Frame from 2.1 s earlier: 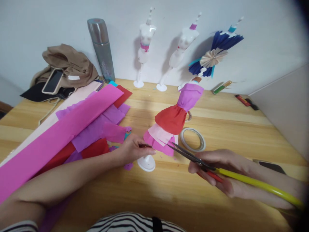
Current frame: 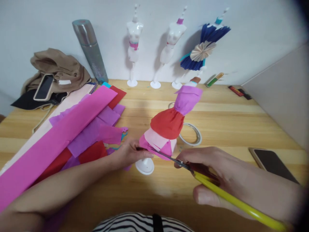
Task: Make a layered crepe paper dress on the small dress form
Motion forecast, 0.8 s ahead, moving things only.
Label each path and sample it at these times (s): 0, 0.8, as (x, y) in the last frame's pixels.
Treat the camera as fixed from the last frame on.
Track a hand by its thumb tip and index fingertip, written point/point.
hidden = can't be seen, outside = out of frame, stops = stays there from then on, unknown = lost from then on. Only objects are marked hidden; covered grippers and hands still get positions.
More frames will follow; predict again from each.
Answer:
right hand: (190, 197)/(189, 186) (194, 205)/(180, 180)

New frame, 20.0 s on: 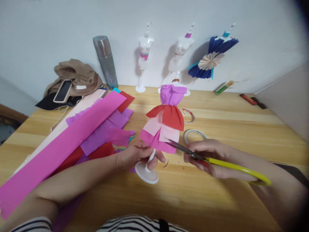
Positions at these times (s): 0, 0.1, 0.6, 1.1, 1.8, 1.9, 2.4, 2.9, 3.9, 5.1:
small dress form with layered purple, red and pink paper dress: (166, 122) (167, 123) (169, 125) (171, 126) (172, 127) (172, 127) (172, 127) (171, 127) (172, 129) (176, 132)
scissors with yellow and red handles: (203, 159) (203, 159) (204, 160) (204, 162) (205, 163) (205, 163) (205, 163) (208, 164) (207, 166) (207, 170)
left hand: (155, 148)/(162, 164) (155, 148)/(161, 165) (155, 152)/(164, 166) (156, 153)/(164, 170) (157, 154)/(164, 170) (156, 154)/(164, 170) (157, 154)/(163, 170) (156, 155)/(164, 170) (156, 156)/(163, 172) (158, 160)/(163, 175)
right hand: (197, 169)/(187, 164) (196, 170)/(186, 164) (199, 175)/(187, 166) (198, 176)/(188, 168) (207, 183)/(191, 170) (209, 184)/(193, 171) (204, 184)/(194, 171) (211, 187)/(199, 175) (213, 190)/(192, 173) (205, 186)/(194, 181)

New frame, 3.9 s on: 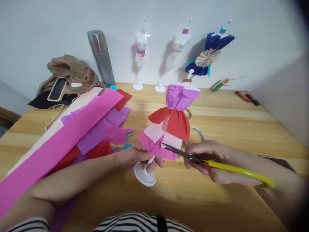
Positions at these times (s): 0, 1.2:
right hand: (208, 185)/(188, 169) (201, 181)/(191, 177)

